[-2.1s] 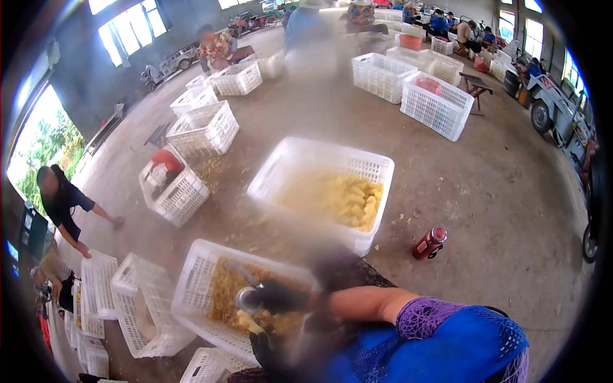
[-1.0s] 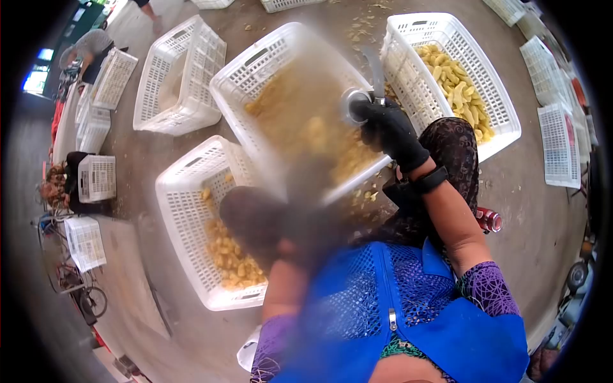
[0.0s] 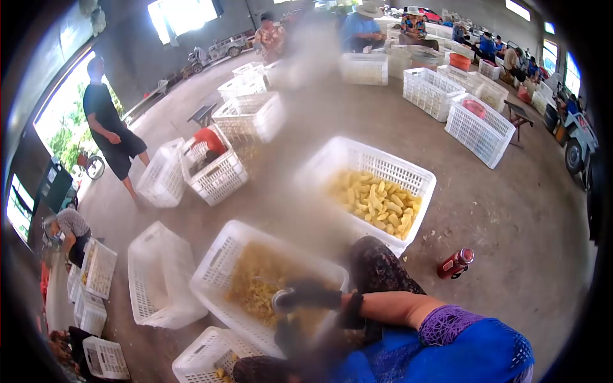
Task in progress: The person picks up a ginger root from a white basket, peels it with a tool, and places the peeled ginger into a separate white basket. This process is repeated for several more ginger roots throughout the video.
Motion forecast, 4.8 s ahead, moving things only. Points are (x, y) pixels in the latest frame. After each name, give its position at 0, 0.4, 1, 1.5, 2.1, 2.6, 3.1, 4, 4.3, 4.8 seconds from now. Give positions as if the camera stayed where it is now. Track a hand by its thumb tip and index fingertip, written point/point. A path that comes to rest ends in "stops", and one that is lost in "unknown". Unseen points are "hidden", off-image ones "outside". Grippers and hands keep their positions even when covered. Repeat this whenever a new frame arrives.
metal peeling tool with curved blade and round scraper: (283, 297) (288, 289) (297, 279) (293, 294) (295, 265) (289, 285) (297, 273) (290, 274) (289, 275) (294, 257)
long yellow ginger root: (283, 311) (286, 311) (277, 311) (270, 310) (286, 311) (294, 313) (290, 312) (283, 309) stops
left hand: (295, 318)/(289, 315) (292, 322)/(285, 317) (286, 326)/(288, 322) (281, 325)/(272, 317) (291, 329)/(282, 322) (298, 320)/(291, 318) (306, 323)/(297, 319) (293, 331)/(289, 327) stops
right hand: (285, 297)/(282, 291) (289, 289)/(290, 290) (293, 283)/(290, 281) (290, 300)/(290, 296) (290, 270)/(291, 265) (291, 284)/(290, 286) (294, 286)/(300, 282) (286, 279)/(290, 283) (284, 281)/(288, 283) (288, 266)/(293, 268)

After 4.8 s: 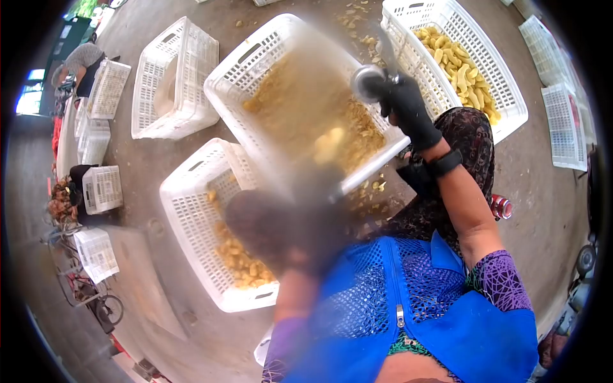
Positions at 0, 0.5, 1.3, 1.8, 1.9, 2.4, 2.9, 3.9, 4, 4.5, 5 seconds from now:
metal peeling tool with curved blade and round scraper: (379, 75) (373, 84) (339, 141) (345, 153) (348, 140) (346, 145) (344, 143) (355, 117) (369, 114) (359, 111) (376, 95)
long yellow ginger root: (329, 146) (326, 142) (326, 143) (324, 148) (322, 141) (325, 141) (329, 150) (332, 153) (330, 146) (353, 153) (326, 131)
left hand: (332, 176)/(329, 166) (328, 177)/(325, 167) (330, 176)/(327, 165) (330, 175)/(326, 163) (330, 177)/(326, 164) (328, 174)/(324, 162) (322, 176)/(318, 162) (326, 172)/(327, 171) (328, 169)/(329, 165) (348, 168)/(347, 153) (313, 187)/(296, 171)
right hand: (366, 82)/(368, 88) (364, 92)/(365, 87) (359, 134)/(358, 132) (343, 157)/(344, 151) (345, 147)/(346, 144) (349, 144)/(354, 137) (367, 135)/(365, 133) (373, 125)/(374, 123) (373, 113)/(375, 114) (364, 105)/(362, 124) (369, 105)/(366, 111)

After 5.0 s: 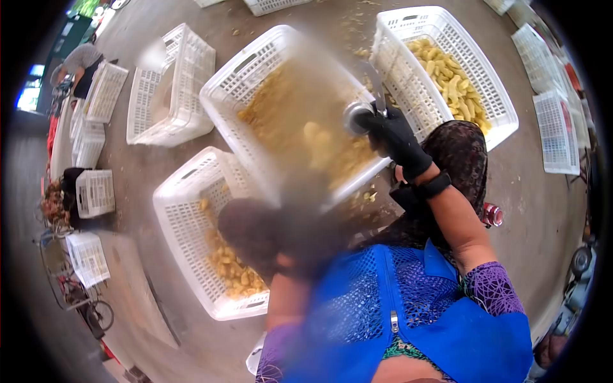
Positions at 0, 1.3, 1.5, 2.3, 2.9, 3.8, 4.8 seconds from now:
metal peeling tool with curved blade and round scraper: (368, 108) (336, 152) (334, 140) (339, 163) (358, 124) (344, 154) (362, 141)
long yellow ginger root: (319, 144) (315, 150) (308, 157) (309, 153) (307, 163) (322, 151) (320, 154)
left hand: (306, 197)/(289, 182) (294, 196)/(273, 178) (301, 197)/(283, 177) (315, 198)/(302, 174) (312, 201)/(301, 175) (331, 198)/(321, 170) (321, 203)/(307, 178)
right hand: (361, 117)/(358, 123) (359, 141)/(356, 140) (362, 134)/(360, 134) (353, 156)/(353, 153) (361, 127)/(365, 122) (359, 148)/(356, 144) (355, 150)/(353, 144)

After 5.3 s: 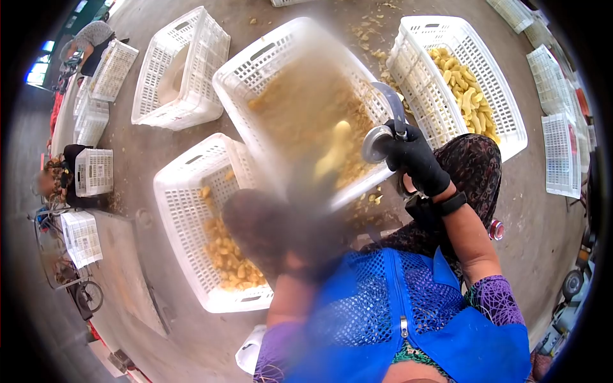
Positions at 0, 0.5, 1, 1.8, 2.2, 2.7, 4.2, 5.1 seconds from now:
metal peeling tool with curved blade and round scraper: (388, 132) (390, 118) (372, 130) (371, 161) (372, 171) (367, 172) hidden (383, 115)
long yellow ginger root: (334, 150) (325, 146) hidden hidden hidden hidden (331, 147) (350, 162)
right hand: (378, 142)/(377, 139) (381, 122)/(382, 119) (364, 147)/(362, 145) (367, 169)/(370, 167) (367, 185)/(369, 181) (361, 176)/(364, 173) (385, 158)/(373, 144) (378, 123)/(381, 139)

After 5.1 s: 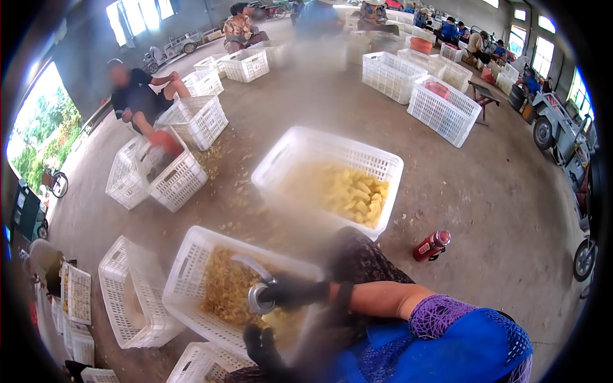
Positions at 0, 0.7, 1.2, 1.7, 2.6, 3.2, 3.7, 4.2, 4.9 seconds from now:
metal peeling tool with curved blade and round scraper: (262, 287) (261, 298) (260, 283) (265, 271) (269, 269) (261, 279) (262, 270) (270, 286) (278, 312)
long yellow ginger root: (275, 321) (275, 323) (262, 321) (253, 329) (260, 308) (272, 302) (263, 311) (261, 310) (262, 316)
left hand: (267, 330)/(256, 324) (283, 324)/(281, 317) (276, 329)/(265, 320) (268, 333)/(251, 325) (269, 324)/(268, 320) (272, 317)/(271, 310) (260, 323)/(266, 316) (258, 325)/(257, 316) (262, 340)/(250, 331)
right hand: (261, 296)/(272, 301) (261, 303)/(268, 307) (261, 285)/(271, 296) (263, 277)/(264, 278) (269, 279)/(269, 277) (256, 283)/(256, 279) (259, 279)/(260, 277) (269, 291)/(270, 287) (288, 301)/(284, 298)

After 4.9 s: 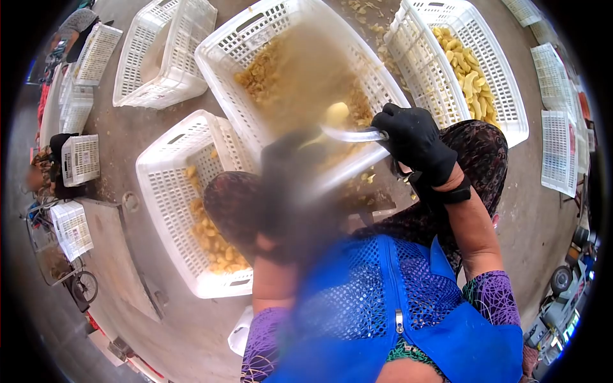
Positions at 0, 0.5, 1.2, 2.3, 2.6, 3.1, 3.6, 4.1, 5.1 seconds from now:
metal peeling tool with curved blade and round scraper: (357, 135) (359, 143) (356, 138) (404, 100) (444, 90) (544, 105) (533, 101) (527, 104) (414, 43)
long yellow ginger root: (329, 124) (341, 133) (335, 130) (350, 139) (375, 128) (483, 102) (468, 82) stops
left hand: (328, 159)/(314, 135) (331, 163)/(327, 140) (305, 159)/(293, 139) (389, 142)/(387, 132) (413, 137)/(413, 125) (363, 120)/(363, 115) (358, 106)/(355, 104) (359, 99)/(352, 90) (334, 99)/(336, 85)
right hand: (381, 132)/(381, 126) (381, 124)/(379, 124) (367, 133)/(367, 128) (391, 126)/(382, 109) (440, 100)/(413, 92) (543, 111)/(527, 92) (527, 96)/(509, 85) (525, 102)/(507, 93) (406, 49)/(400, 54)

